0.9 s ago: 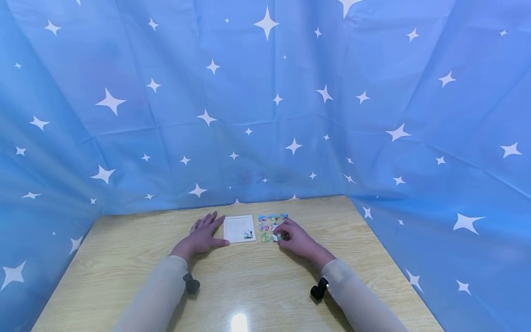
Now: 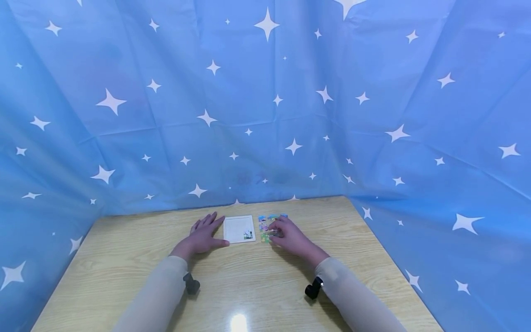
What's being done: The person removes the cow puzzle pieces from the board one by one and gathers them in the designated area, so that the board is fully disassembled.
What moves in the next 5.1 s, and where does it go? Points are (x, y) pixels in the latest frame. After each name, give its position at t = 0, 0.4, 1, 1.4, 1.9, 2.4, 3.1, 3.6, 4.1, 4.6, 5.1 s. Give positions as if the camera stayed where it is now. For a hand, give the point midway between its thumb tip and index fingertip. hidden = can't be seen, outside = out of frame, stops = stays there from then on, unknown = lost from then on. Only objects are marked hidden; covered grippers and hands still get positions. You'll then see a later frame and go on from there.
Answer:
cow puzzle corner piece: (248, 235) (248, 235) (249, 235) (249, 235) (249, 235) (249, 234) (249, 233) (258, 231) (270, 232) (283, 231) (288, 235)
right hand: (275, 235) (259, 235) (251, 238) (251, 237) (251, 238) (250, 237) (253, 235) (261, 233) (273, 234) (286, 234) (292, 237)

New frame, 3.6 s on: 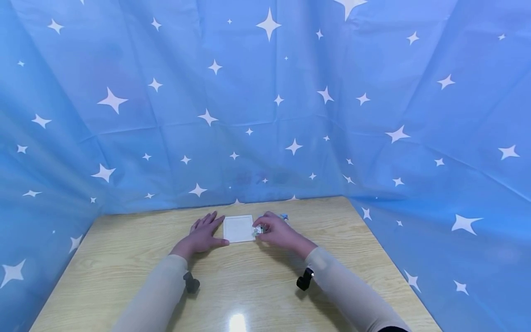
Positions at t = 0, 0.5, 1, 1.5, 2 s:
cow puzzle corner piece: (258, 231) (270, 231) (283, 231) (288, 235) (290, 236)
right hand: (261, 232) (273, 234) (286, 233) (292, 237) (294, 238)

